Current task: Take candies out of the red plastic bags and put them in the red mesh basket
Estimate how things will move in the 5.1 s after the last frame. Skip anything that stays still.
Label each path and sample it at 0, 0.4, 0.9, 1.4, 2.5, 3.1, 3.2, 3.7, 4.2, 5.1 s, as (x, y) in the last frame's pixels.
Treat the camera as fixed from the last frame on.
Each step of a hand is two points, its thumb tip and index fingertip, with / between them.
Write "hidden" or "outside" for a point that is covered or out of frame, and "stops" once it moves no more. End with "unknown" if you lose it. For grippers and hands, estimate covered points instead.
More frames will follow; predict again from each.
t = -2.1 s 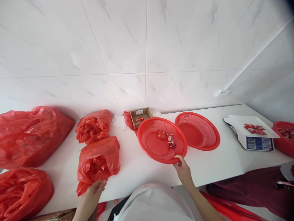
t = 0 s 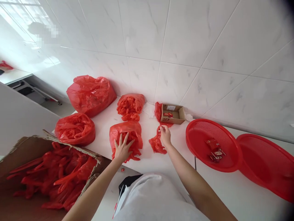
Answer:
red mesh basket: (214, 145) (214, 145) (214, 145) (214, 145) (214, 145) (214, 142) (211, 145) (203, 147) stops
small red plastic bag: (157, 144) (170, 144) (169, 140) (174, 145) (167, 133) (166, 162) (167, 162) (171, 155) (169, 156) (167, 154)
red candy packets: (212, 144) (212, 144) (212, 144) (212, 144) (212, 144) (212, 144) (212, 144) (201, 156) (179, 146) (169, 152)
small wrapped candies: (219, 153) (219, 153) (219, 153) (219, 153) (219, 153) (219, 153) (219, 153) (219, 153) (219, 153) (195, 149)
left hand: (130, 150)/(134, 139) (137, 138)/(137, 131) (154, 141)/(152, 148) (166, 144)/(168, 143) (149, 131)/(149, 125) (149, 149)/(155, 144) (151, 150)/(156, 145) (161, 142)/(155, 131) (162, 147)/(156, 133) (152, 143)/(145, 136)
right hand: (161, 127)/(160, 128) (177, 126)/(176, 127) (206, 124)/(206, 125) (182, 132)/(179, 133) (179, 145)/(179, 141) (197, 159)/(198, 153) (192, 156)/(192, 152) (202, 155)/(204, 146) (181, 145)/(175, 141) (190, 149)/(190, 148)

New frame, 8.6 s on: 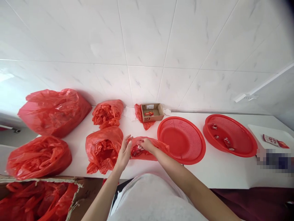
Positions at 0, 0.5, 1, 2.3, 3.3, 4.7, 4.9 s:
small red plastic bag: (148, 150) (144, 152) (140, 147) (140, 133) (145, 135) (148, 134) (135, 136)
small wrapped candies: (140, 147) (136, 151) hidden hidden hidden hidden hidden
left hand: (132, 142)/(131, 136) (128, 155)/(126, 149) (114, 145)/(112, 133) (148, 111)/(146, 114) (141, 115)/(147, 110) (142, 130)/(142, 125) (139, 127)/(138, 128)
right hand: (138, 143)/(137, 145) (160, 146)/(160, 136) (170, 131)/(168, 126) (143, 112)/(138, 106) (145, 114)/(144, 116) (137, 113)/(135, 119) (138, 116)/(135, 120)

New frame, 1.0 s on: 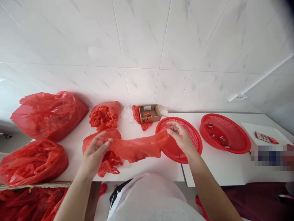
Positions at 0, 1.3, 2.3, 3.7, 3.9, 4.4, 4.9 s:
small red plastic bag: (139, 148) (138, 134) (143, 135) (146, 134) (133, 136) (137, 138) (142, 134)
left hand: (113, 146)/(110, 135) (146, 112)/(144, 115) (139, 116)/(145, 111) (141, 131)/(140, 126) (137, 128)/(136, 129) (134, 123)/(134, 124) (132, 124)/(133, 126)
right hand: (167, 131)/(165, 126) (140, 113)/(136, 108) (143, 115)/(142, 117) (135, 114)/(133, 120) (136, 117)/(133, 121) (139, 118)/(137, 121) (150, 110)/(147, 112)

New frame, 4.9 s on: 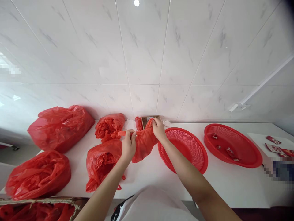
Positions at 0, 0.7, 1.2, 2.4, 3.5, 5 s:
small red plastic bag: (144, 144) (141, 144) (143, 144) outside hidden hidden
left hand: (135, 133)/(136, 135) (134, 134)/(136, 135) (131, 148)/(133, 153) outside (141, 154)/(141, 154) (160, 146)/(158, 143)
right hand: (152, 120)/(149, 122) (149, 124)/(147, 128) (158, 127)/(156, 130) (155, 152)/(154, 152) (203, 156)/(203, 153) unknown

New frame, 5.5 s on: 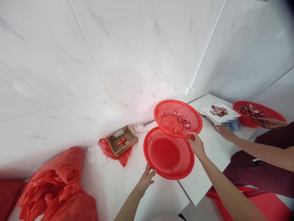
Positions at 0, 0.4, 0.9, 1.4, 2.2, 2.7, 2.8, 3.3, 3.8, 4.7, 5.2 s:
red mesh basket: (169, 153) (186, 160) stops
red mesh basket: (178, 118) (144, 158) (147, 172) (151, 166) (156, 158) stops
small red plastic bag: hidden hidden hidden hidden outside outside outside outside outside (121, 214) outside
left hand: (156, 169)/(149, 161) (148, 187)/(147, 182) outside outside outside outside outside outside outside (125, 212)/(116, 196) outside/(118, 208)
right hand: (187, 137)/(188, 134) (170, 181)/(170, 175) (167, 197)/(167, 188) unknown

